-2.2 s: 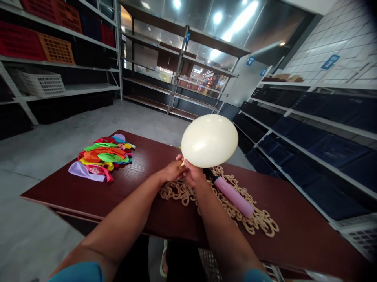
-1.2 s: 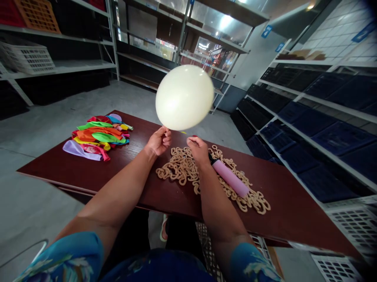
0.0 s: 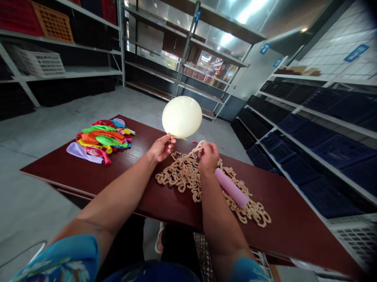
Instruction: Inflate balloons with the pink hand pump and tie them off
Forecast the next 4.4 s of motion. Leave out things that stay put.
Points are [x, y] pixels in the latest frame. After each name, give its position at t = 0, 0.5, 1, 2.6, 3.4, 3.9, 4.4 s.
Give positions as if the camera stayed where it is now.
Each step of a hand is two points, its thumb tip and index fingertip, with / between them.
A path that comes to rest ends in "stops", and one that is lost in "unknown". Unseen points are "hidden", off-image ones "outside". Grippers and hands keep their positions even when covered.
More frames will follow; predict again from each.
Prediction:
cream balloon: [182, 118] [182, 115] [173, 112] [190, 126] [181, 123] [214, 137] [207, 131]
left hand: [171, 134]/[172, 138] [175, 137]/[177, 140] [170, 133]/[172, 137] [181, 145]/[181, 150] [175, 141]/[171, 144] [184, 150]/[177, 152] [180, 146]/[175, 148]
right hand: [205, 142]/[204, 146] [196, 144]/[195, 147] [195, 145]/[194, 153] [187, 147]/[186, 147] [184, 137]/[179, 141] [182, 147]/[177, 144] [182, 149]/[180, 145]

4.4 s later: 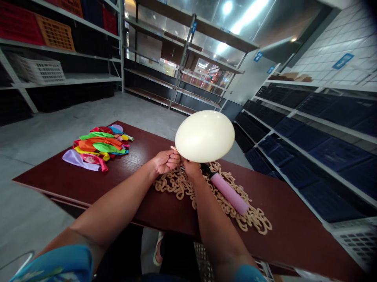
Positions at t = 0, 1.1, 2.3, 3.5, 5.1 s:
cream balloon: [205, 137] [189, 138] [180, 138] [189, 138] [185, 134]
left hand: [178, 152]/[173, 154] [174, 149]/[173, 157] [178, 155]/[178, 159] [179, 152]/[181, 157] [181, 153]/[183, 157]
right hand: [181, 154]/[179, 151] [178, 156]/[176, 158] [180, 158]/[181, 159] [184, 154]/[182, 153] [185, 154]/[184, 156]

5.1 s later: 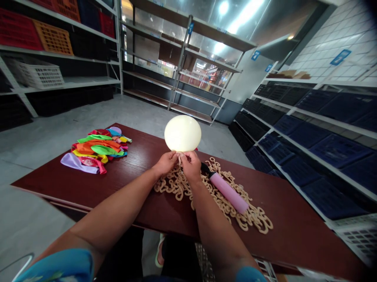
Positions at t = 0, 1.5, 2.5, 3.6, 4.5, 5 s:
cream balloon: [183, 134] [182, 135] [174, 142] hidden hidden hidden
red printed balloon: [100, 132] [100, 132] [100, 132] [100, 132] [101, 124] [158, 144]
left hand: [180, 153]/[181, 158] [182, 155]/[181, 161] [185, 170]/[181, 170] unknown
right hand: [183, 155]/[182, 156] [187, 153]/[185, 155] [189, 155]/[188, 156] [181, 159]/[180, 155] [180, 159]/[178, 156] [171, 161]/[174, 152]

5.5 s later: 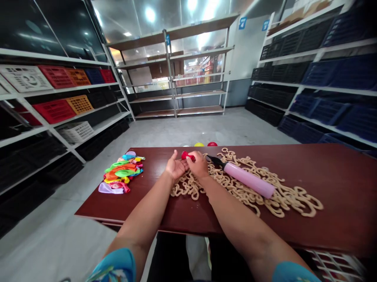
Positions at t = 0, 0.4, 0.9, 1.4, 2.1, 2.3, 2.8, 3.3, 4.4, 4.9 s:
red printed balloon: [187, 156] [181, 160] [171, 157] [163, 161] [166, 159] [166, 159] [160, 160] [157, 163] [149, 123] [158, 114]
pink hand pump: [244, 178] [244, 178] [244, 178] [238, 174] [217, 182] [217, 182] [202, 172] [193, 168] [199, 162] [200, 159]
left hand: [176, 151]/[188, 155] [177, 153]/[187, 157] [180, 153]/[185, 153] [173, 154]/[171, 152] [178, 155]/[176, 152] [180, 156]/[177, 151] [171, 150]/[170, 150] [165, 152]/[166, 151] [160, 119]/[159, 132] [172, 116]/[169, 128]
right hand: [189, 157]/[188, 156] [186, 158]/[183, 157] [182, 165]/[181, 161] [243, 183]/[249, 175] [227, 195]/[228, 178] [226, 195]/[227, 178] [209, 183]/[210, 168] [200, 177]/[200, 163] [206, 173]/[208, 162] [207, 171]/[208, 159]

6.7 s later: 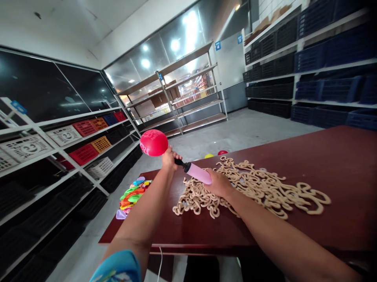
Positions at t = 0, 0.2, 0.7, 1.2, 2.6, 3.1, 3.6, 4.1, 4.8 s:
red printed balloon: [154, 143] [152, 142] [128, 141] [143, 143] [112, 136] [148, 150] [111, 132] [155, 143] [125, 142]
pink hand pump: [198, 173] [199, 171] [201, 171] [200, 170] [199, 171] [202, 171] [205, 166] [210, 165] [209, 166]
left hand: [171, 145]/[170, 152] [171, 143]/[171, 152] [149, 137]/[150, 148] [164, 141]/[166, 153] [142, 137]/[140, 146] [169, 148]/[171, 158] [144, 132]/[145, 142] [177, 142]/[181, 153] [154, 138]/[156, 148]
right hand: [206, 183]/[205, 171] [206, 181]/[206, 171] [209, 179]/[210, 172] [208, 178]/[209, 170] [209, 180]/[209, 171] [210, 181]/[210, 171] [214, 173]/[214, 165] [216, 173]/[217, 164] [216, 174]/[216, 166]

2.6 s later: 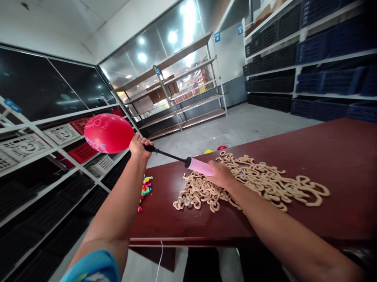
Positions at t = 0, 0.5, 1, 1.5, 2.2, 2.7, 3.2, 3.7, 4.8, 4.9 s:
red printed balloon: [110, 133] [147, 147] [108, 128] [154, 139] [122, 139] [141, 142] [130, 143] [136, 143] [132, 137] [120, 135]
pink hand pump: [199, 166] [202, 166] [204, 161] [210, 160] [209, 161] [204, 163] [208, 163] stops
left hand: [140, 133]/[139, 143] [168, 144]/[171, 154] [142, 128]/[143, 138] [176, 138]/[181, 148] [152, 134]/[155, 144] [167, 140]/[170, 150] [157, 140]/[159, 148] [163, 142]/[165, 150] [159, 136]/[164, 144] [151, 134]/[155, 142]
right hand: [209, 175]/[209, 167] [210, 176]/[210, 166] [214, 168]/[213, 160] [216, 168]/[216, 160] [216, 169]/[216, 161] stops

